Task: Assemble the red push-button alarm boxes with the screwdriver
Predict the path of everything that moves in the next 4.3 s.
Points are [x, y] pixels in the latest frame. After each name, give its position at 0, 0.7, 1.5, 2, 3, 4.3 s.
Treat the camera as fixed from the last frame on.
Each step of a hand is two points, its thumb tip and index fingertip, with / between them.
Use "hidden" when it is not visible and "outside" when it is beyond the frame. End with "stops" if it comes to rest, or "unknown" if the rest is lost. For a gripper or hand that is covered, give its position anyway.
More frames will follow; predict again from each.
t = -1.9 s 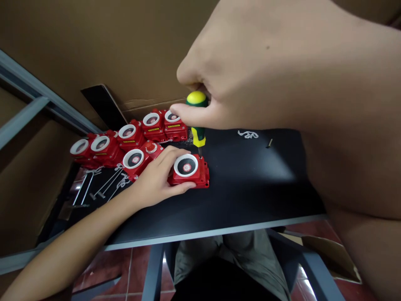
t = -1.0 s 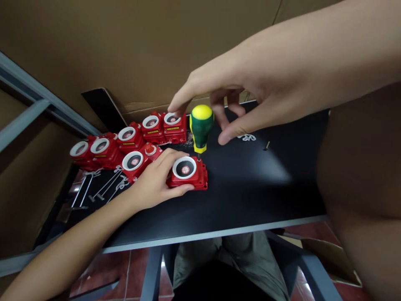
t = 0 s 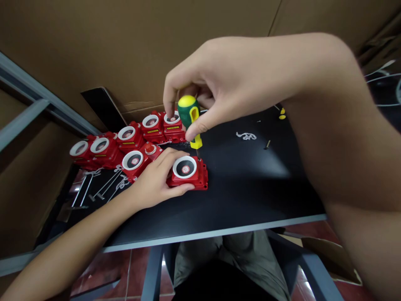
green and yellow screwdriver: [192, 125] [191, 124] [194, 131] [191, 129] [203, 127] [192, 128]
right hand: [187, 138]/[173, 120] [176, 132]/[191, 125] [195, 164]/[181, 152] [188, 167]/[191, 144] [205, 169]/[189, 139] [178, 149]/[181, 129]

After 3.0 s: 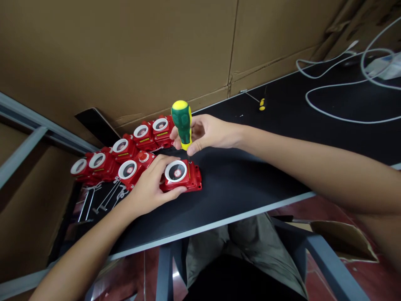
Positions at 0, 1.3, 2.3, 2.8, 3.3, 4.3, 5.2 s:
green and yellow screwdriver: [184, 130] [177, 132] [179, 135] [174, 132] [175, 128] [174, 137] [171, 126]
right hand: [190, 167]/[174, 143] [166, 153]/[168, 135] [185, 167]/[176, 153] [173, 160]/[180, 138] [173, 147]/[171, 134] [182, 161]/[180, 150] [173, 147]/[179, 141]

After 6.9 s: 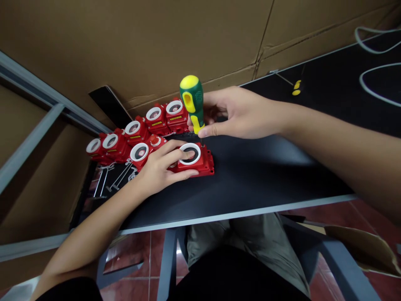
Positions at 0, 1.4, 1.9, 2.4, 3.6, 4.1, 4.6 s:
green and yellow screwdriver: [195, 109] [194, 107] [191, 108] [193, 108] [295, 34] [283, 63] [273, 87]
right hand: [196, 137]/[198, 128] [192, 139]/[197, 125] [190, 137]/[193, 123] [187, 139]/[191, 122] [269, 60]/[290, 62] unknown

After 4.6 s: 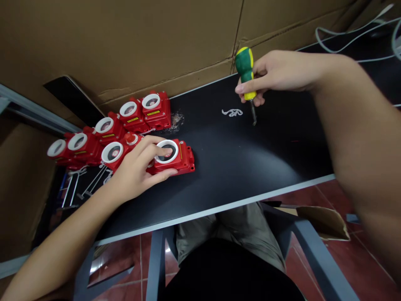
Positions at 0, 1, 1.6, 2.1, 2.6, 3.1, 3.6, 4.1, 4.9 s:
green and yellow screwdriver: [247, 82] [221, 78] [207, 105] [200, 128] [199, 131] [202, 119] [203, 115] [207, 99] [206, 145]
long metal screw: [254, 123] [201, 146] [197, 176] [197, 176] [196, 178] [194, 173] [192, 170] [183, 165] [201, 184]
right hand: [233, 94]/[242, 100] [209, 80]/[208, 97] [193, 124]/[200, 128] [191, 156]/[192, 147] [190, 156]/[190, 147] [193, 139]/[192, 138] [194, 135]/[194, 136] [197, 111]/[194, 122] [204, 169]/[208, 164]

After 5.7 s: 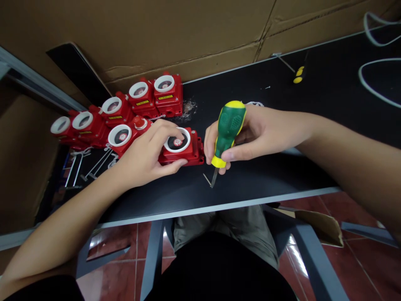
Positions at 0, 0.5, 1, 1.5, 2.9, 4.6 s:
green and yellow screwdriver: [226, 140] [231, 132] [236, 124] [236, 117] [247, 103] hidden
long metal screw: [207, 180] [208, 178] [207, 174] [197, 168] [190, 173] [187, 171]
left hand: [182, 160]/[182, 142] [183, 159]/[182, 141] [183, 160]/[182, 141] [192, 173]/[185, 141] [191, 169]/[189, 163] [185, 175]/[177, 174]
right hand: [219, 170]/[213, 163] [224, 162]/[215, 156] [224, 153]/[217, 149] [222, 147]/[209, 141] [230, 137]/[217, 128] unknown

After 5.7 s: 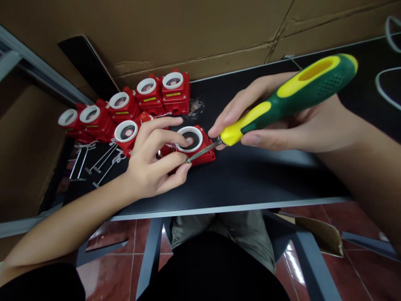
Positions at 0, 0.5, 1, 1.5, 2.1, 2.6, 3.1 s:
green and yellow screwdriver: [273, 109] [260, 108] [291, 45] [290, 47] [295, 47] [264, 70] [231, 102]
long metal screw: [187, 161] [178, 169] [230, 152] [220, 146] [219, 147] [219, 150] [210, 153]
left hand: [184, 162]/[184, 164] [189, 166]/[185, 165] [189, 161]/[186, 128] [191, 160]/[190, 129] [195, 161]/[188, 130] [197, 161]/[189, 133] [195, 161]/[190, 132]
right hand: [229, 150]/[223, 128] [224, 145]/[221, 129] [299, 11]/[259, 14] [274, 49]/outside unknown

